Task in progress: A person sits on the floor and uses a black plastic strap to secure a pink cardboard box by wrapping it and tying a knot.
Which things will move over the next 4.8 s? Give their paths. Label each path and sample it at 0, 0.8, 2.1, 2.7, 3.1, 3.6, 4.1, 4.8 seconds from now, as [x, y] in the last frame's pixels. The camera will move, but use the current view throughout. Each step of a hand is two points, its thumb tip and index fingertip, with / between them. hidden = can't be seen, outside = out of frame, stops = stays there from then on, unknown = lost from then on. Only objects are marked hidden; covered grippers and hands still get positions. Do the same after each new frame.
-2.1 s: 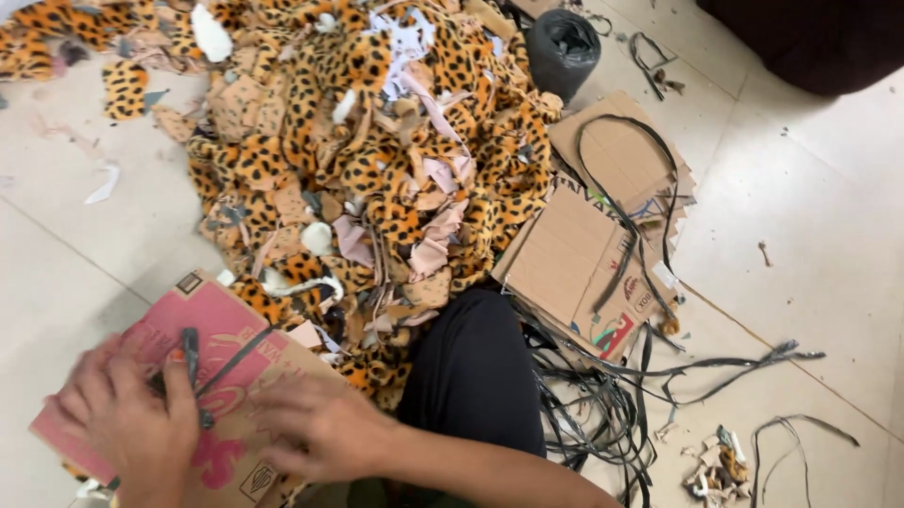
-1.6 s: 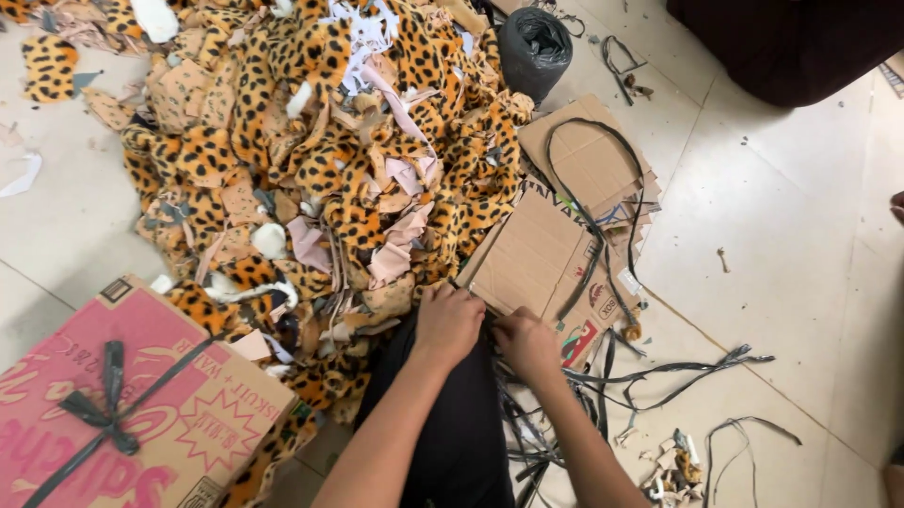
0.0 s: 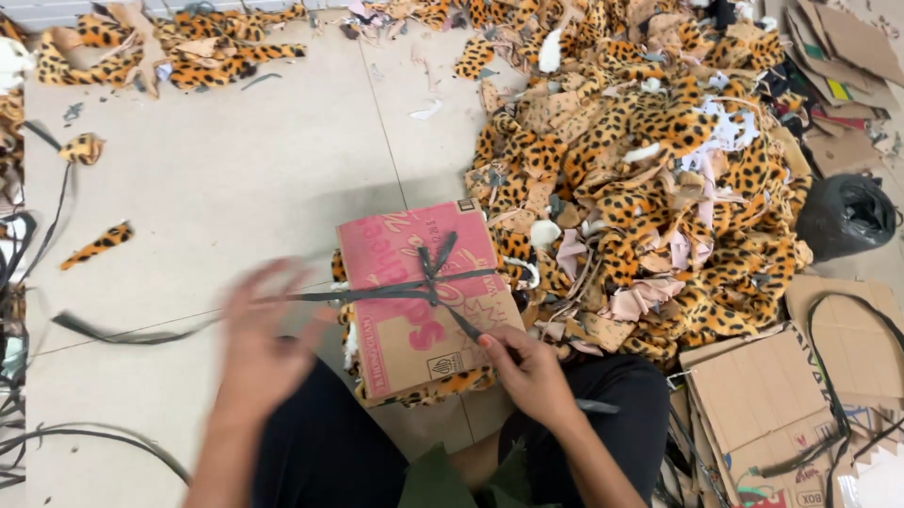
pink cardboard box bundle with leopard fabric: [427, 301] [425, 304] [416, 332] [421, 333] [421, 328] [422, 335] [417, 329] [417, 329]
black plastic strap: [374, 294] [295, 256] [325, 351] [327, 351] [331, 342] [332, 351] [357, 332] [370, 246]
left hand: [307, 306]/[293, 271] [388, 249]/[360, 251] [369, 333]/[323, 328] [375, 311]/[330, 292] [379, 312]/[333, 289] [383, 320]/[324, 286] [404, 312]/[389, 312] [353, 263]/[354, 252]
right hand: [488, 340]/[483, 351] [479, 347]/[487, 347] [507, 269]/[503, 269] [487, 280]/[472, 288] [478, 284]/[477, 289] [477, 287]/[508, 257] [435, 337]/[430, 353] [488, 243]/[486, 239]

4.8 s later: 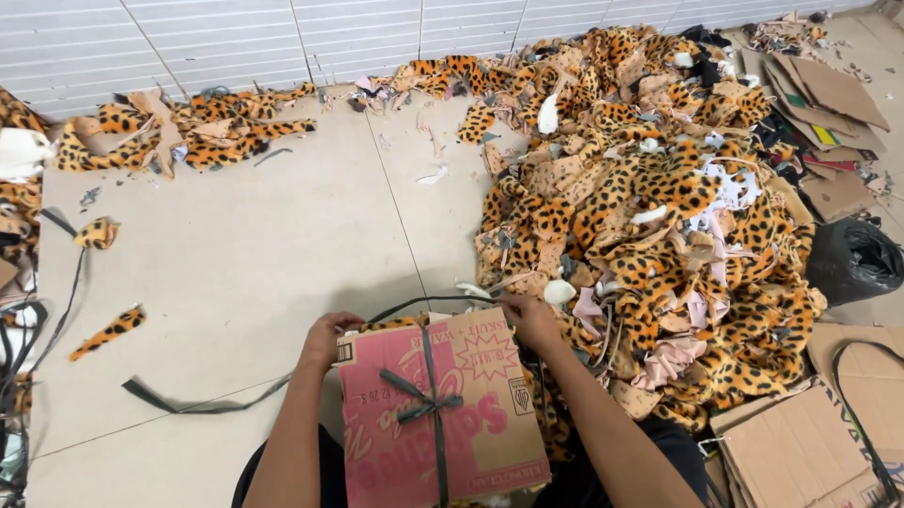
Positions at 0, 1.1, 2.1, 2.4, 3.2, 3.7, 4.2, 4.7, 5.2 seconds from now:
pink cardboard box bundle with leopard fabric: [442, 412] [453, 442] [439, 429] [429, 418] [430, 431] stops
black plastic strap: [381, 316] [245, 429] [225, 422] [218, 422] [319, 418] [336, 418] [350, 493] [298, 388] [553, 364]
left hand: [364, 333]/[365, 322] [379, 335]/[384, 341] [316, 382]/[316, 382] [320, 390]/[319, 387] [308, 421]/[304, 416] [351, 420]/[338, 419] [326, 448]/[348, 427] [307, 406]/[310, 411] [346, 431]/[346, 396]
right hand: [500, 307]/[498, 302] [508, 310]/[505, 319] [509, 351]/[510, 355] [518, 381]/[517, 385] [568, 363]/[555, 365] [500, 395]/[514, 409] [536, 392]/[522, 384] [552, 368]/[558, 391] [589, 303]/[568, 315]

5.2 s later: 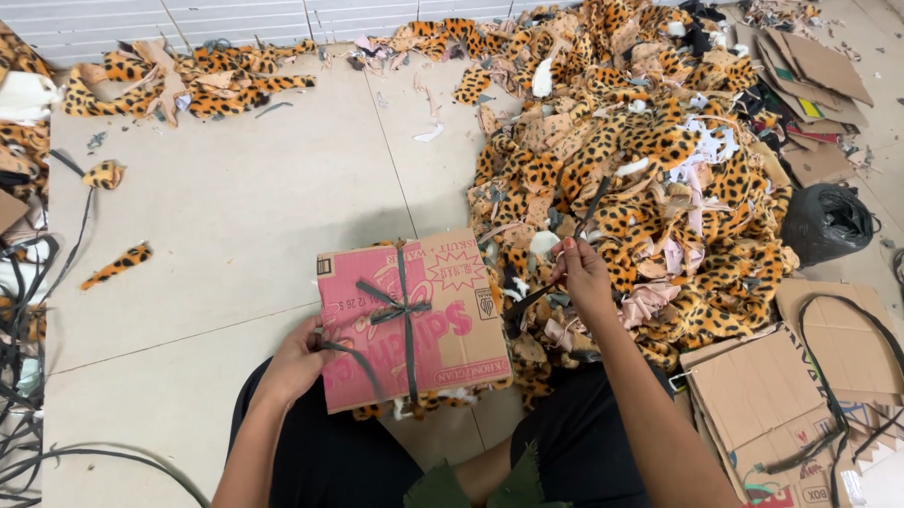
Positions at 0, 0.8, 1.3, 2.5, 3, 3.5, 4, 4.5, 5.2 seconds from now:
black plastic strap: [537, 294] [348, 308] [420, 306] [441, 298] [432, 298] [431, 296] [427, 300] [418, 303] [412, 305]
left hand: [344, 349]/[345, 322] [342, 308]/[343, 311] [414, 281]/[426, 304] [424, 321]/[426, 310] [422, 316]/[413, 323] [427, 322]/[410, 315] [411, 297]/[418, 295] [396, 296]/[396, 325] [385, 287]/[392, 320]
right hand: [572, 239]/[553, 252] [430, 296]/[424, 291] [414, 304]/[414, 300] [425, 291]/[423, 296] [426, 283]/[423, 295] [427, 280]/[427, 292] [433, 270]/[431, 288] [443, 273]/[443, 297] [436, 303]/[437, 307]

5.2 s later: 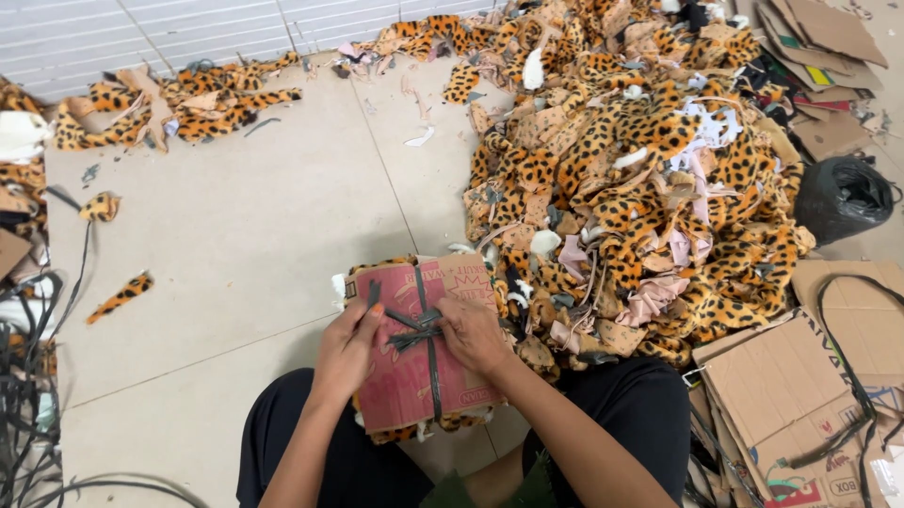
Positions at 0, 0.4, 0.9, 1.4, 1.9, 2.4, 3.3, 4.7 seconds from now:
black plastic strap: [410, 320] [413, 319] [423, 331] [412, 316] [426, 302] [429, 310] [440, 307] [445, 311]
left hand: [379, 306]/[389, 339] [409, 298]/[409, 284] [418, 337]/[418, 330] [416, 329]/[418, 333] [428, 320]/[425, 333] [425, 323]/[424, 335] [441, 326]/[438, 334] [438, 322]/[441, 318]
right hand: [435, 315]/[437, 318] [411, 337]/[423, 334] [422, 336]/[430, 337] [433, 308]/[451, 327] [422, 309]/[438, 328] [438, 311]/[447, 327] [442, 309]/[462, 321] [444, 323]/[445, 318]

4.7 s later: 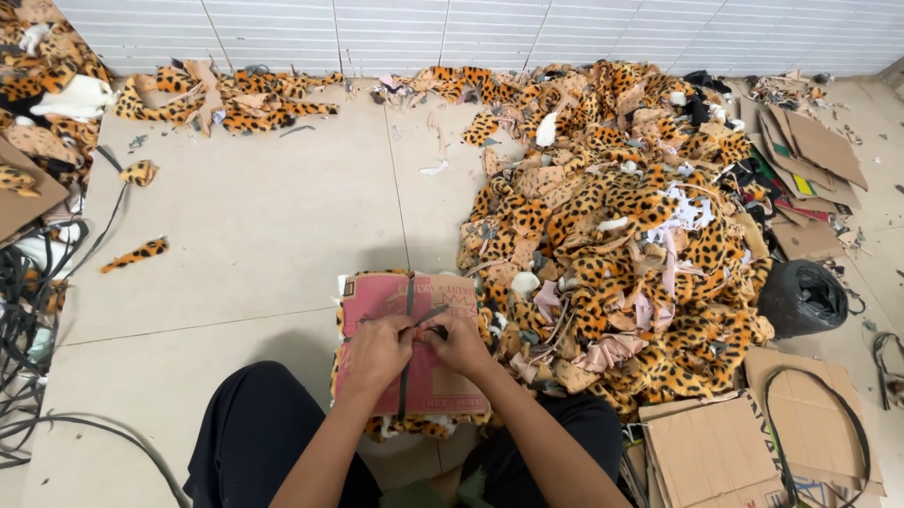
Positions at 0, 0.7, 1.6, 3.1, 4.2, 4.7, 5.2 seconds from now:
black plastic strap: [421, 325] [409, 326] [407, 329] [406, 337] [412, 347] stops

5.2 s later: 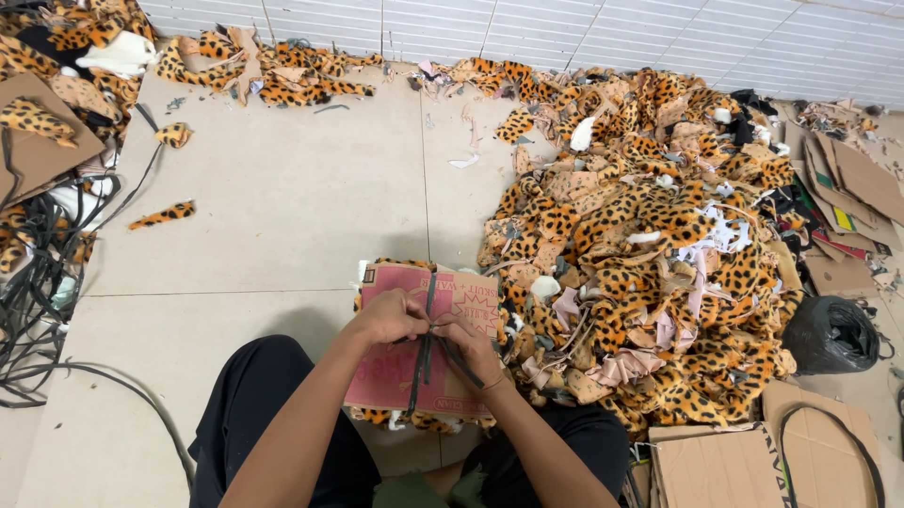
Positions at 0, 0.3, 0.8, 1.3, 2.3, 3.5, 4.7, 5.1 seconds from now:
black plastic strap: [428, 336] [439, 348] [452, 350] [434, 333] [435, 338] [430, 331] [439, 331] [442, 334]
left hand: [434, 331]/[430, 329] [434, 331]/[429, 324] [436, 334]/[439, 327] [428, 326]/[418, 327] [420, 337]/[410, 324] [417, 323]/[419, 328] [427, 335]/[431, 330] [430, 340]/[431, 338]
right hand: [441, 337]/[430, 334] [436, 339]/[434, 336] [439, 344]/[436, 336] [439, 333]/[437, 333] [414, 335]/[421, 321] [432, 325]/[432, 322] [453, 320]/[447, 317] [462, 318]/[454, 326]

